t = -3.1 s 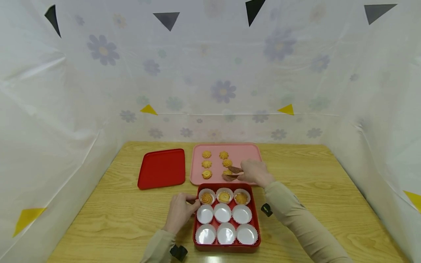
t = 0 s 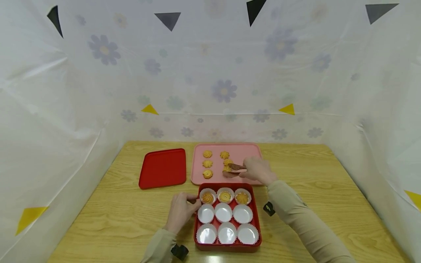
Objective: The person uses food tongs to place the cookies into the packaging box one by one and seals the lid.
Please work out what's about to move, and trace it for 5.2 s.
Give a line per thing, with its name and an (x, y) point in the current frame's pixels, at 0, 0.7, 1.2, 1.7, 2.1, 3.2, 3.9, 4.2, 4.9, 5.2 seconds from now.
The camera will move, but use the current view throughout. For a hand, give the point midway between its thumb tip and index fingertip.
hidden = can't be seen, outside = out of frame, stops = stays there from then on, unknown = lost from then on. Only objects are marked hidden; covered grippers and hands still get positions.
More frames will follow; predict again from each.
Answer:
brown food tongs: (239, 170) (241, 172) (242, 170) (241, 169) (239, 176) (223, 202) (222, 201) (224, 204) (216, 207) (216, 207)
golden swirl cookie: (228, 169) (228, 171) (228, 170) (224, 169) (220, 177) (207, 209) (208, 217) stops
right hand: (245, 175) (246, 176) (248, 174) (247, 171) (245, 179) (233, 203) (232, 202) (233, 204) (227, 206) (225, 205)

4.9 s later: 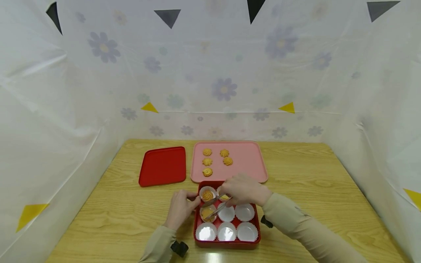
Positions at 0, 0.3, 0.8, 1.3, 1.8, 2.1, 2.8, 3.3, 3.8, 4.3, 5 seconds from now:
brown food tongs: (216, 205) (216, 205) (217, 200) (221, 198) (219, 204) (222, 198) (247, 166) (244, 164) (240, 163) (240, 163) (237, 161)
golden swirl cookie: (207, 213) (207, 214) (209, 214) (206, 204) (208, 210) stops
right hand: (226, 204) (225, 203) (227, 199) (231, 196) (231, 203) (234, 197) (250, 174) (249, 172) (247, 169) (246, 169) (241, 166)

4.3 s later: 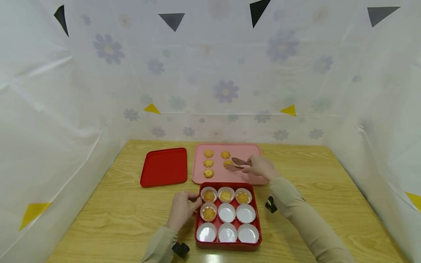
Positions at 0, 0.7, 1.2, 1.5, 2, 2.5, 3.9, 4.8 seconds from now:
brown food tongs: (241, 164) (238, 163) (238, 163) (238, 163) (239, 163) (239, 163) (241, 163) (247, 171)
right hand: (248, 171) (242, 168) (243, 167) (243, 168) (243, 167) (244, 167) (245, 169) (252, 179)

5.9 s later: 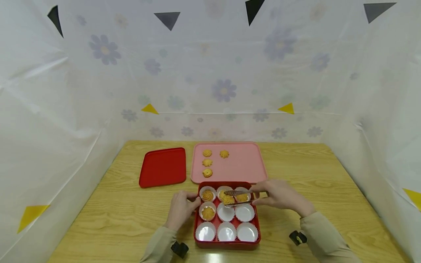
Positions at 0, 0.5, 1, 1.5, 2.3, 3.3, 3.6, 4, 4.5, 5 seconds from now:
brown food tongs: (241, 198) (240, 203) (239, 206) (238, 205) (237, 202) (244, 182) (246, 176) (247, 168) (246, 162) (242, 158)
golden swirl cookie: (228, 200) (227, 206) (225, 208) (225, 209) (223, 214) stops
right hand: (253, 201) (250, 203) (248, 206) (247, 206) (247, 204) (247, 187) (250, 180) (251, 172) (250, 167) (248, 166)

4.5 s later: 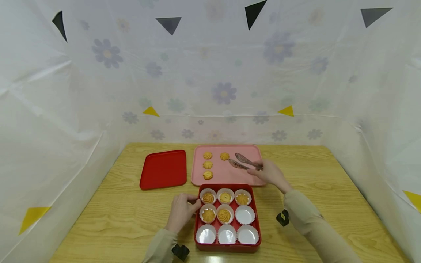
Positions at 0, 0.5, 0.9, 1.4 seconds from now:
brown food tongs: (246, 164) (242, 160) (239, 157) (235, 155)
right hand: (251, 169) (248, 168) (245, 164) (240, 160)

